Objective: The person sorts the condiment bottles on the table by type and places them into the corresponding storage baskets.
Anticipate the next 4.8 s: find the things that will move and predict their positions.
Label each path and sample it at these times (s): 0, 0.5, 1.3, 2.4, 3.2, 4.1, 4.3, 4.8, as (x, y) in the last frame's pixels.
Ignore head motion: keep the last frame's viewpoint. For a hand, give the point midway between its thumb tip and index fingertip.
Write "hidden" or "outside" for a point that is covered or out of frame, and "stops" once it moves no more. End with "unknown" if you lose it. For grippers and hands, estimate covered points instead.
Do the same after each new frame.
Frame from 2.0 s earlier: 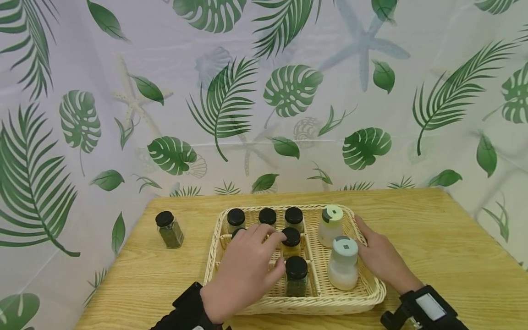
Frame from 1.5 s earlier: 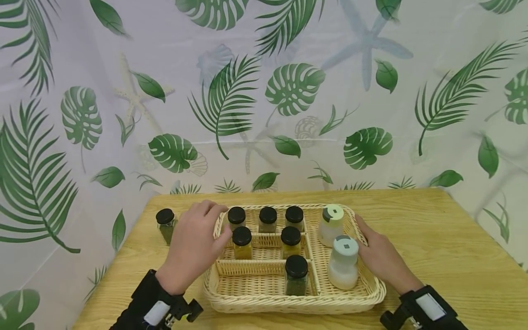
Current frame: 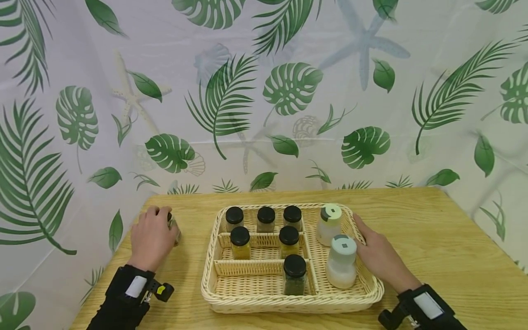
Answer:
black-lidded glass jar of green herbs: (172, 229) (172, 231) (175, 234) (189, 231) (205, 237) (229, 257) (232, 262) (237, 271)
left hand: (187, 212) (186, 213) (190, 215) (201, 211) (217, 216) (241, 233) (244, 238) (249, 248)

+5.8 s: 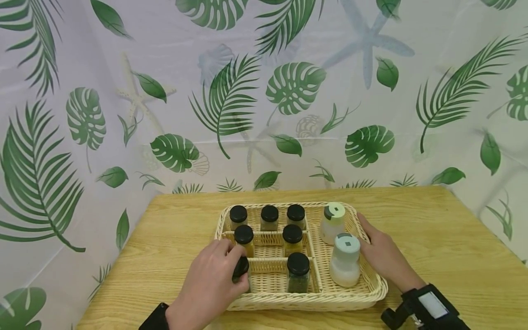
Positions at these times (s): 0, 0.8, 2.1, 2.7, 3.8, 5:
black-lidded glass jar of green herbs: (242, 275) (245, 274) (245, 271) (244, 271) (234, 255) (234, 255)
cream wicker basket with dividers: (297, 258) (297, 258) (297, 258) (297, 258) (298, 257) (293, 235)
left hand: (255, 257) (258, 254) (259, 252) (260, 250) (230, 246) (233, 225)

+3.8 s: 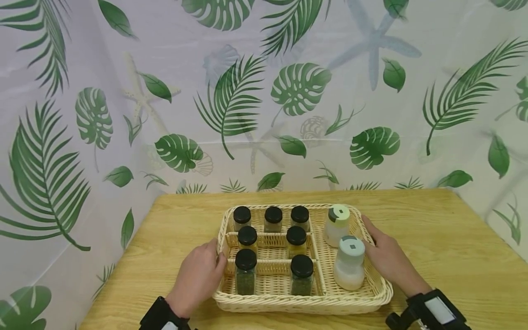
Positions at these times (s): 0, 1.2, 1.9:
cream wicker basket with dividers: (302, 259) (297, 237) (300, 222)
left hand: (233, 247) (237, 226) (241, 212)
right hand: (360, 218) (352, 201) (351, 191)

